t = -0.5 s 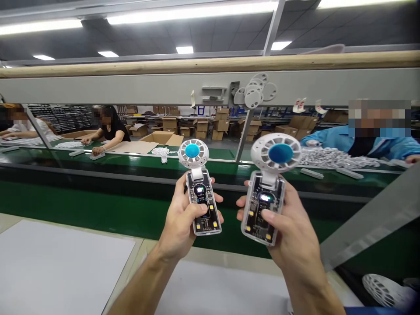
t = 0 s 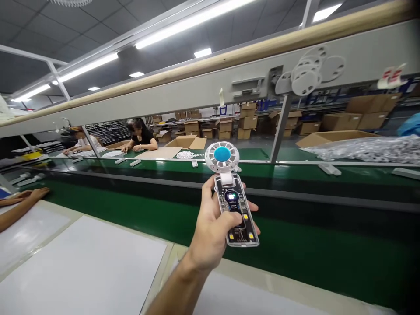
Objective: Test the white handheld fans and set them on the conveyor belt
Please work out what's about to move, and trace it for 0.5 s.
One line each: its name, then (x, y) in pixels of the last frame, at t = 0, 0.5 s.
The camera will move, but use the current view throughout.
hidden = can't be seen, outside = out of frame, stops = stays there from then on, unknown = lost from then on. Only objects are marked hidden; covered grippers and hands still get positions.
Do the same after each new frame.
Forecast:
white handheld fan with blue center: (345, 218) (352, 232)

